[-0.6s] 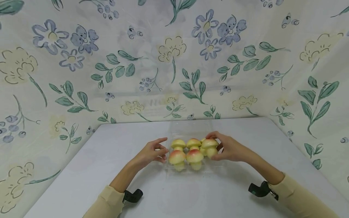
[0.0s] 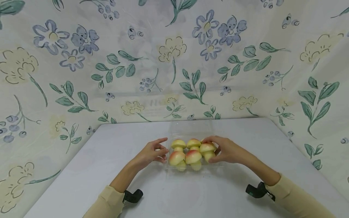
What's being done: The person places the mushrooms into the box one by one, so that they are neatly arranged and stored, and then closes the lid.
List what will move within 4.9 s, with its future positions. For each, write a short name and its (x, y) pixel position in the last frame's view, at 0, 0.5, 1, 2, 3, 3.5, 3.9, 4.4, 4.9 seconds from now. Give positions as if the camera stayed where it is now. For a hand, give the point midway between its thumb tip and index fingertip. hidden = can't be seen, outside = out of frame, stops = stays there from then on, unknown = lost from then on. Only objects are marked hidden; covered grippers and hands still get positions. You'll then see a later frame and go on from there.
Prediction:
yellow mushroom with red-tinted cap: (208, 151) (207, 152) (207, 153) (210, 158) stops
right hand: (196, 152) (197, 151) (198, 151) (201, 151) (205, 124) (205, 128) (205, 129) (205, 127) (206, 123)

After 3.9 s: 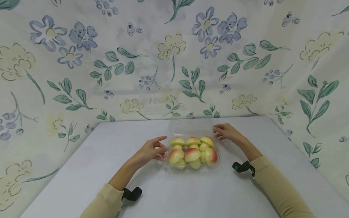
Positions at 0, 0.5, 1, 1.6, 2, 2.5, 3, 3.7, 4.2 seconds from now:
yellow mushroom with red-tinted cap: (209, 157) (209, 157) (209, 157) (209, 157) (209, 157) (209, 157) (209, 157) (207, 148) (205, 145)
right hand: (204, 128) (204, 126) (205, 122) (207, 114) (208, 113) (211, 123) (211, 138) (208, 139) (205, 139)

